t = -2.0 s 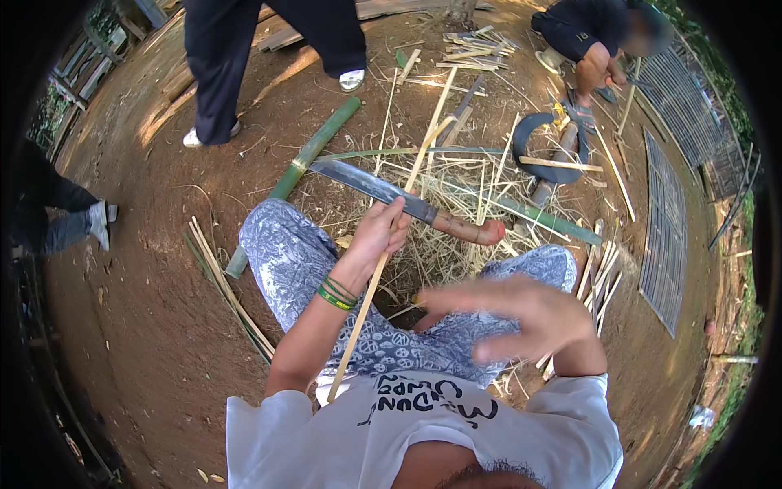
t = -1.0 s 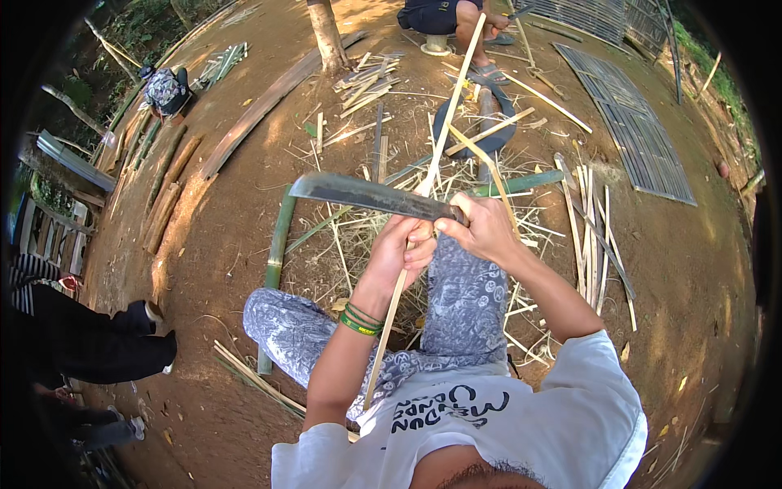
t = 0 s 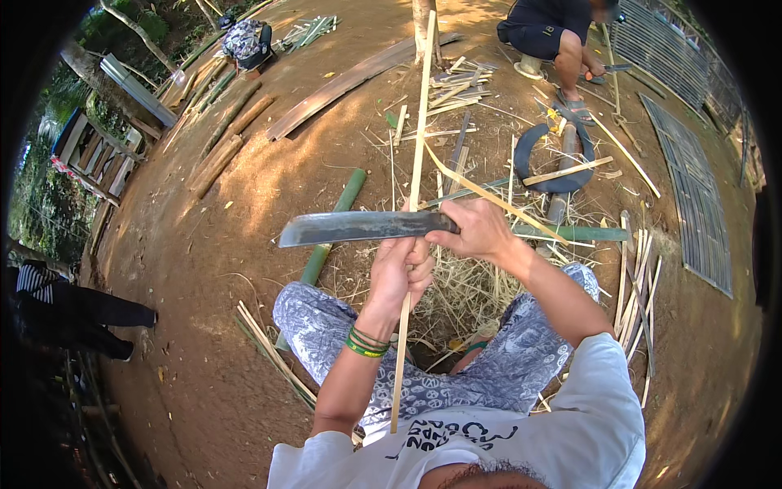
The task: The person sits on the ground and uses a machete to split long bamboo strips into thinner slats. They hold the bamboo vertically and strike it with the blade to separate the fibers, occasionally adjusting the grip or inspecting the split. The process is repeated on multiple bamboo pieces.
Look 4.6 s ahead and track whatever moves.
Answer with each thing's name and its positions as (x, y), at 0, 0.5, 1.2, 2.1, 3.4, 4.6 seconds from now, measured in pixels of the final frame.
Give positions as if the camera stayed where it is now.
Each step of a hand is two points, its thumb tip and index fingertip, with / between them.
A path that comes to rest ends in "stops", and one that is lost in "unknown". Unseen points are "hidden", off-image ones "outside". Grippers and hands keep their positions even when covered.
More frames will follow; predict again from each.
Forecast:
machete with wooden handle: (389, 225) (388, 198) (411, 160) (420, 149) (377, 219) (377, 223)
long thin bamboo strip: (412, 218) (407, 230) (407, 232) (399, 251) (393, 222) (386, 223)
left hand: (407, 227)/(419, 222) (404, 236)/(406, 211) (401, 259)/(402, 230) (382, 311)/(386, 281) (385, 235)/(391, 211) (382, 244)/(381, 210)
right hand: (427, 232)/(457, 216) (428, 210)/(456, 198) (448, 179)/(466, 180) (455, 184)/(468, 176) (416, 242)/(435, 235) (418, 219)/(449, 206)

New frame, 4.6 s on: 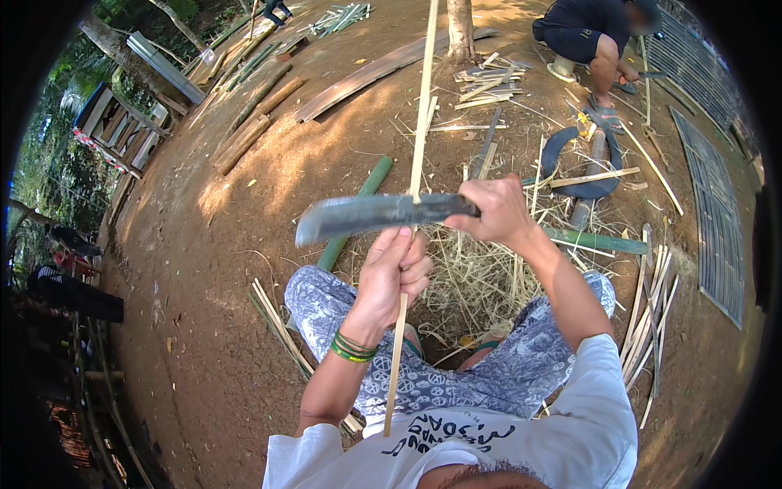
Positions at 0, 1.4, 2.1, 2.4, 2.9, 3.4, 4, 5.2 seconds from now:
machete with wooden handle: (403, 210) (415, 197) (469, 108) (419, 201) (420, 193) (419, 207) (564, 101) (540, 74)
long thin bamboo strip: (413, 210) (413, 224) (443, 228) (441, 217) (433, 227) (430, 234) (407, 275) (465, 224)
left hand: (406, 231)/(409, 196) (400, 261)/(407, 230) (426, 232)/(443, 213) (421, 203)/(442, 184) (410, 222)/(435, 202) (427, 248)/(433, 216) (379, 343)/(387, 310) (396, 335)/(410, 330)
right hand: (445, 210)/(478, 201) (456, 207)/(487, 204) (456, 159)/(461, 183) (458, 227)/(482, 222) (457, 222)/(492, 211) (459, 223)/(491, 210) (577, 125)/(582, 149) (512, 98)/(521, 116)

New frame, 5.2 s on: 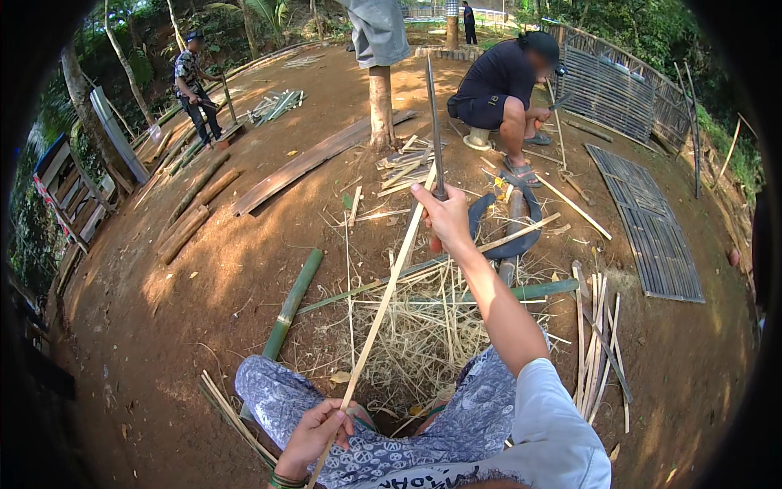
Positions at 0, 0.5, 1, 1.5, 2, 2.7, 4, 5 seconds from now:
machete with wooden handle: (437, 159) (478, 166) (497, 178) (501, 198) (488, 172) (400, 208) (361, 231) (485, 137)
long thin bamboo strip: (384, 306) (392, 311) (390, 332) (348, 343) (371, 343) (373, 307) (346, 333) (340, 319)
left hand: (341, 411)/(353, 406) (314, 420)/(319, 433) (305, 437)/(302, 443) (208, 428)/(222, 440) (292, 422)/(300, 407) (374, 300)/(376, 272) (328, 391)/(335, 361) (259, 434)/(266, 438)
right hand: (414, 186)/(424, 201) (452, 189)/(459, 202) (475, 201)/(479, 211) (479, 215)/(484, 228) (459, 190)/(463, 204) (422, 252)/(418, 265) (396, 254)/(413, 246) (452, 164)/(446, 156)

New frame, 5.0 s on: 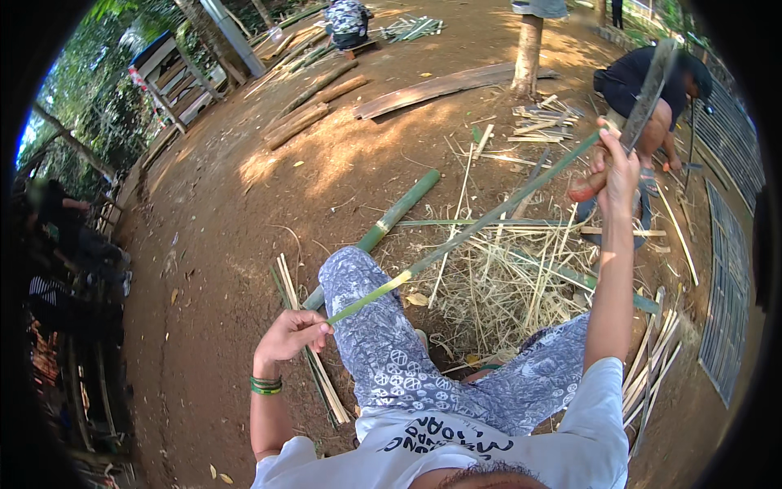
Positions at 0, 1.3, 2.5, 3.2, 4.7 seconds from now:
machete with wooden handle: (638, 120) (502, 227) (442, 168) (430, 219) (427, 248)
long thin bamboo strip: (462, 236) (344, 189) (355, 184) (427, 267) (428, 293)
left hand: (325, 327)/(329, 333) (137, 95)/(161, 64) (337, 156)/(360, 171) (433, 285)/(429, 285) (441, 316)/(432, 303)
right hand: (605, 131)/(599, 122) (492, 238)/(496, 244) (478, 232)/(446, 217) (491, 296)/(440, 273) (490, 315)/(442, 303)

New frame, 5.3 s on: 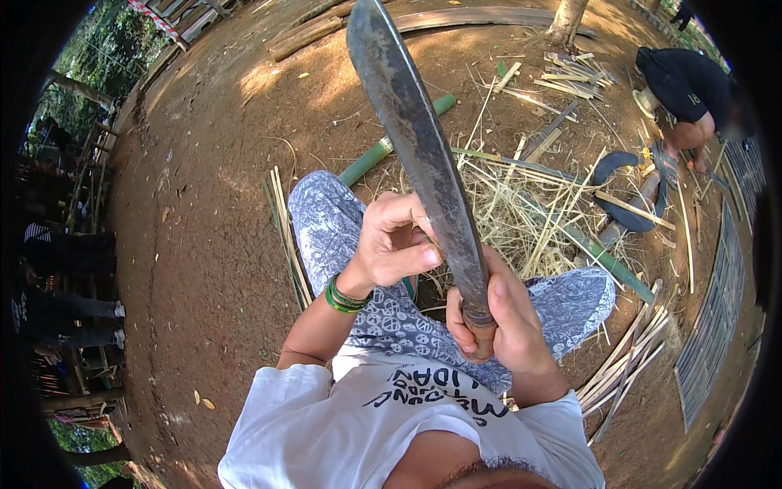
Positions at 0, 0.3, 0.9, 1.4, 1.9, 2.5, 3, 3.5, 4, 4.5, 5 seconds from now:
machete with wooden handle: (433, 174) (433, 173) (441, 172) (445, 172) (476, 174) (480, 174) (488, 175) (492, 167) (497, 153) (507, 148) (499, 157)
long thin bamboo strip: (426, 231) (426, 230) (430, 231) (433, 231) (453, 226) (461, 220) (463, 214) (465, 208) (467, 194) (474, 188) (475, 193)
left hand: (441, 260)/(434, 243) (442, 260)/(435, 243) (444, 261)/(441, 237) (453, 255)/(440, 237) (474, 251)/(453, 240) (484, 246)/(463, 236) (488, 239)/(470, 231) (490, 228)/(471, 226) (495, 208)/(472, 209) (499, 200)/(476, 203) (499, 207)/(488, 207)
right hand: (499, 273)/(442, 245) (500, 272)/(440, 246) (506, 271)/(446, 248) (508, 271)/(451, 246) (530, 271)/(474, 256) (536, 260)/(484, 254) (538, 260)/(493, 247) (541, 250)/(493, 245) (543, 222)/(495, 225) (547, 219)/(503, 218) (540, 216)/(503, 217)

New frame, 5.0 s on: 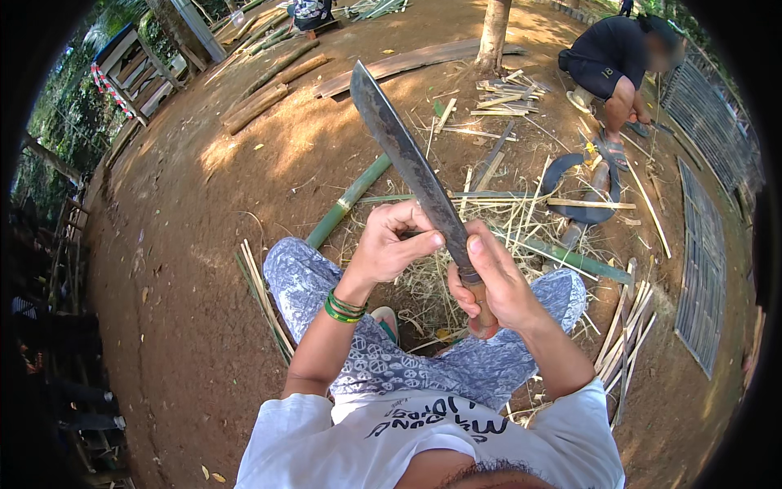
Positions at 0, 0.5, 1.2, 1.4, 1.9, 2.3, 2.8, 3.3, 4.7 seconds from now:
machete with wooden handle: (430, 196) (448, 188) (437, 196) (419, 212) (430, 216) (416, 223) (407, 227) (413, 228) (403, 206)
long thin bamboo strip: (418, 231) (433, 234) (430, 236) (434, 248) (427, 251) (420, 247) (422, 258) (415, 253) (433, 190)
left hand: (441, 238)/(431, 240) (442, 237)/(436, 239) (432, 237)/(430, 238) (438, 246)/(439, 246) (426, 254)/(422, 252) (425, 252)/(422, 250) (420, 257)/(414, 257) (412, 250)/(407, 249) (426, 234)/(432, 238)
right hand: (476, 236)/(446, 246) (492, 232)/(448, 231) (475, 237)/(444, 228) (460, 252)/(440, 236) (461, 260)/(440, 240) (446, 263)/(431, 241) (441, 262)/(426, 246) (442, 259)/(429, 243) (440, 226)/(456, 171)

